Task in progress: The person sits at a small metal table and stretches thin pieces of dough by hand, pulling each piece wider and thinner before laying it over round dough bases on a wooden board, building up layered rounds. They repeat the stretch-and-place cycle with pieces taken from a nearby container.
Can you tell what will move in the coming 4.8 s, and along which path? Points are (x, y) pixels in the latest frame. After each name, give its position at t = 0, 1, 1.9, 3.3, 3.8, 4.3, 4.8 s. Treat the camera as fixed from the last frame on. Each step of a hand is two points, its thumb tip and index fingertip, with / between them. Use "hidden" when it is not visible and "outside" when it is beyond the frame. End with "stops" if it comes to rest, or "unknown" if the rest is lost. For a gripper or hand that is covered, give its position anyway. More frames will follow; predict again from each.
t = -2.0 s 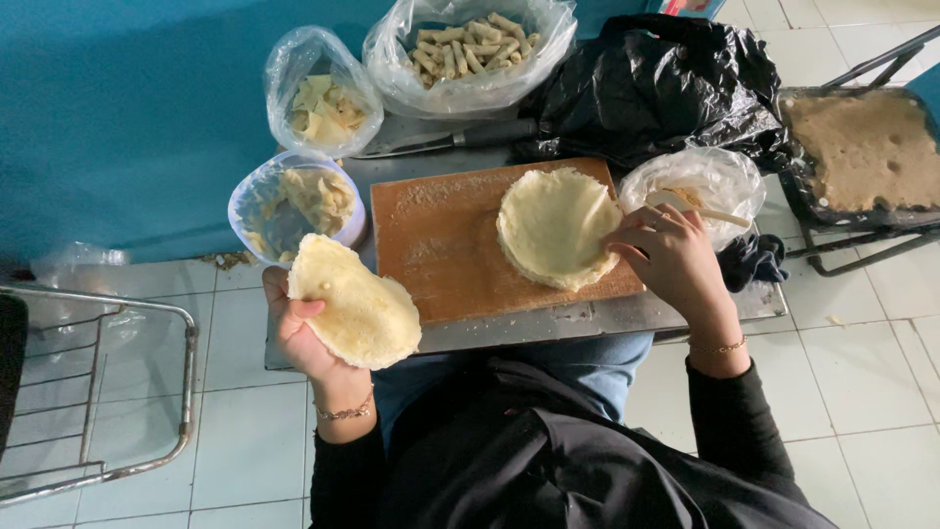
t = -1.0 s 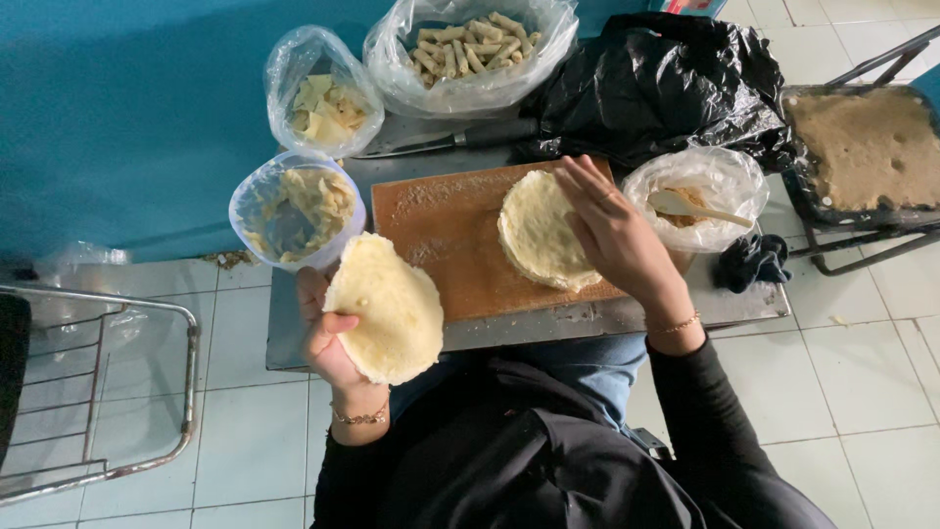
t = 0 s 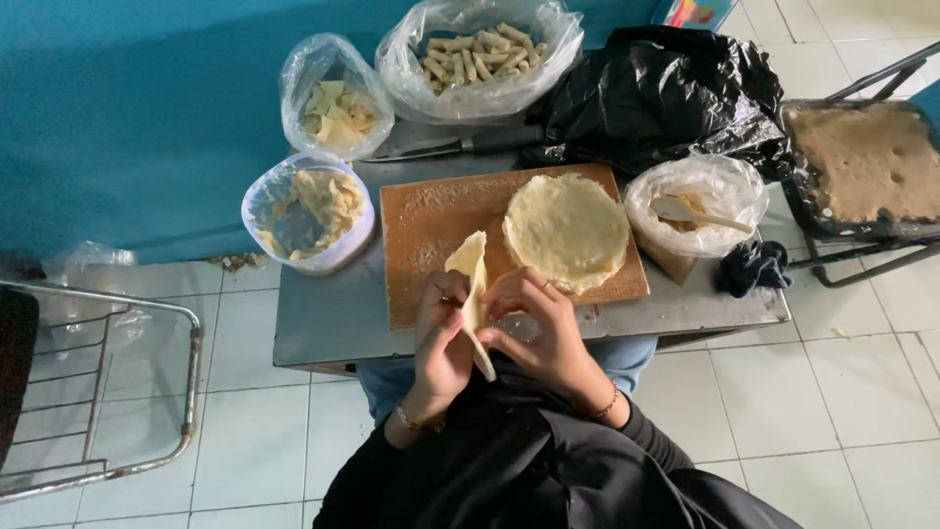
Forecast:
thin pale yellow dough sheets: (473, 298) (444, 348) (532, 271) (490, 300) (484, 297) (485, 302) (490, 308)
left hand: (456, 317)/(459, 295) (414, 287)/(431, 267) (471, 309)/(461, 256) (499, 327)/(485, 278) (503, 331)/(489, 286) (498, 330)/(486, 286) (489, 331)/(481, 292)
right hand: (475, 335)/(489, 304) (511, 333)/(491, 296) (593, 258)/(578, 229) (517, 337)/(511, 310) (513, 334)/(513, 317) (511, 334)/(507, 319) (518, 319)/(519, 312)

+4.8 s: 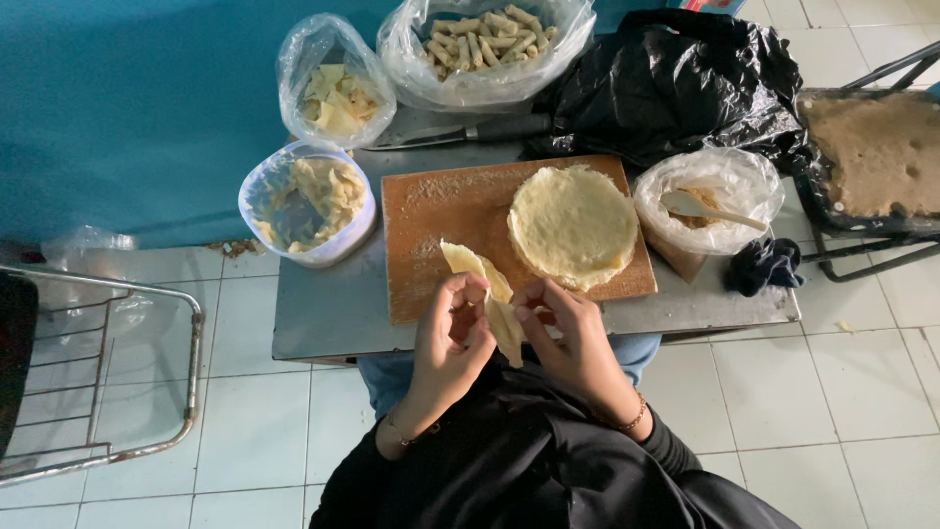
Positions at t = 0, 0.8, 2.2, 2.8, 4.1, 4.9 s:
thin pale yellow dough sheets: (492, 301) (491, 317) (488, 325) (502, 328) (502, 334) (494, 314)
left hand: (491, 325)/(484, 285) (457, 285)/(451, 257) (462, 325)/(449, 269) (466, 334)/(457, 282) (495, 304)/(492, 311) (462, 303)/(455, 317)
right hand: (520, 314)/(522, 306) (514, 307)/(509, 299) (540, 280)/(510, 275) (539, 277)/(545, 288) (504, 310)/(527, 306) (528, 303)/(515, 272)

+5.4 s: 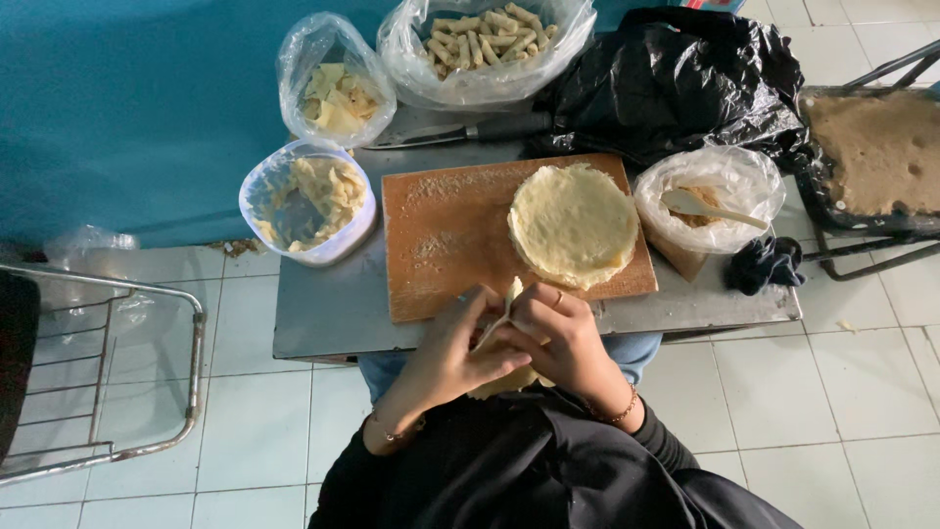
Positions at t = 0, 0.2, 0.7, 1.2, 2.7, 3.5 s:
thin pale yellow dough sheets: (504, 335) (506, 349) (494, 320) (473, 295) (492, 315) (486, 302)
left hand: (529, 357)/(500, 314) (519, 346)/(492, 326) (472, 305)/(474, 308) (445, 301)/(432, 312) (467, 299)/(465, 260) (434, 295)/(420, 254)
right hand: (502, 337)/(521, 323) (504, 333)/(519, 319) (542, 289)/(551, 292) (538, 297)/(524, 264) (542, 285)/(545, 276) (593, 265)/(590, 253)

